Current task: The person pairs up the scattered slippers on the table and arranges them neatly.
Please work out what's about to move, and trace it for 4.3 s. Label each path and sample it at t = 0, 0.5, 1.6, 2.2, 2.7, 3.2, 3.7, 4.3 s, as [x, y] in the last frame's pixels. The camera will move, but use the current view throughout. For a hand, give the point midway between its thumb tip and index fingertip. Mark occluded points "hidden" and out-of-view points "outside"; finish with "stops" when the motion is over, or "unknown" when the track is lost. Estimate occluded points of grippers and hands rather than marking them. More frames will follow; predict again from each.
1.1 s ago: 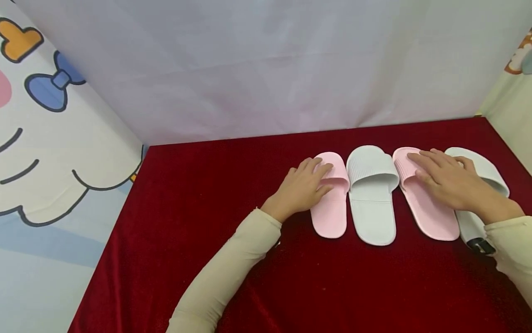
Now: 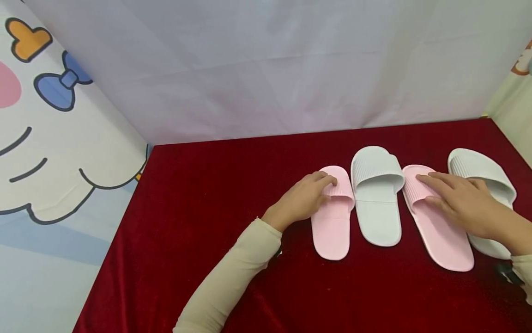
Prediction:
pink slipper: [332, 213] [332, 226] [333, 233] [334, 239] [330, 241] [318, 238] [295, 232] [278, 226]
pink slipper: [437, 216] [439, 231] [434, 244] [400, 246] [383, 247] [368, 243] [343, 235] [323, 227]
left hand: [324, 190] [325, 202] [328, 207] [327, 211] [325, 213] [313, 211] [292, 205] [276, 201]
right hand: [410, 187] [412, 199] [418, 213] [385, 215] [366, 215] [352, 211] [327, 204] [308, 198]

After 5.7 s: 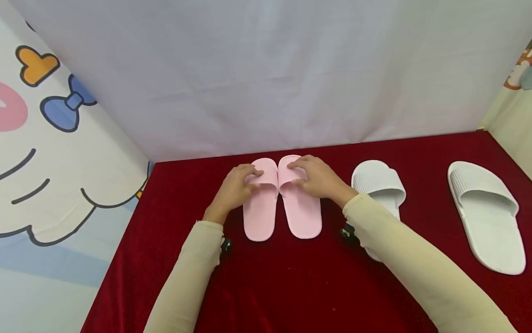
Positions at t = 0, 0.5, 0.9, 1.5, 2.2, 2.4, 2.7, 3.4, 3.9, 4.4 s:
left hand: [258, 179] [255, 179] [256, 178] [256, 179] [267, 180] [280, 186] [298, 194] [352, 193] [367, 182] [368, 185]
right hand: [285, 175] [285, 173] [284, 175] [283, 176] [322, 177] [343, 180] [370, 187] [442, 176] [453, 176] [457, 182]

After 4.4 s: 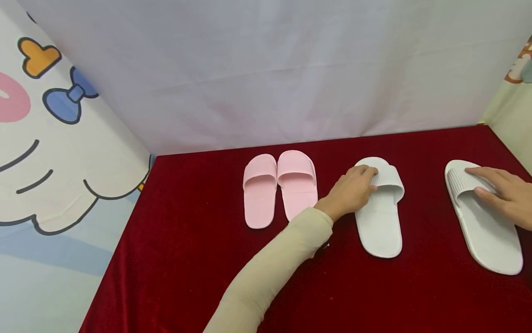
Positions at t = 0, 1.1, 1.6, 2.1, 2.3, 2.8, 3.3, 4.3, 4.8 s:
white slipper: [378, 207] [380, 247] [375, 250] [369, 253] [365, 255] [357, 257] [351, 256] [351, 256] [348, 243]
white slipper: [484, 216] [480, 243] [474, 247] [454, 251] [445, 254] [425, 255] [407, 255] [405, 256] [402, 245]
left hand: [367, 179] [368, 213] [366, 216] [360, 218] [356, 219] [348, 221] [342, 221] [344, 221] [345, 212]
right hand: [456, 177] [454, 200] [451, 205] [433, 214] [423, 216] [404, 219] [386, 220] [385, 221] [383, 211]

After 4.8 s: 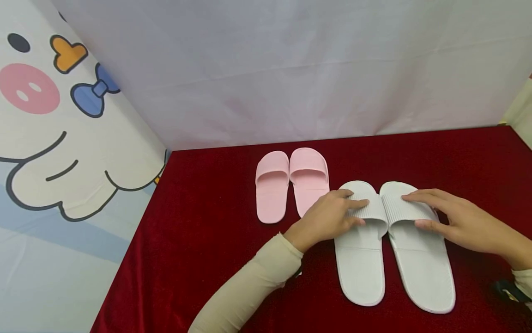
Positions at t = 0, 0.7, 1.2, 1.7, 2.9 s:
white slipper: [360, 241] [357, 216] [355, 201] [353, 191] [350, 187]
white slipper: [416, 245] [410, 219] [406, 205] [403, 196] [399, 189]
left hand: [357, 210] [354, 187] [352, 173] [349, 164] [347, 163]
right hand: [397, 210] [392, 187] [390, 175] [386, 168] [382, 163]

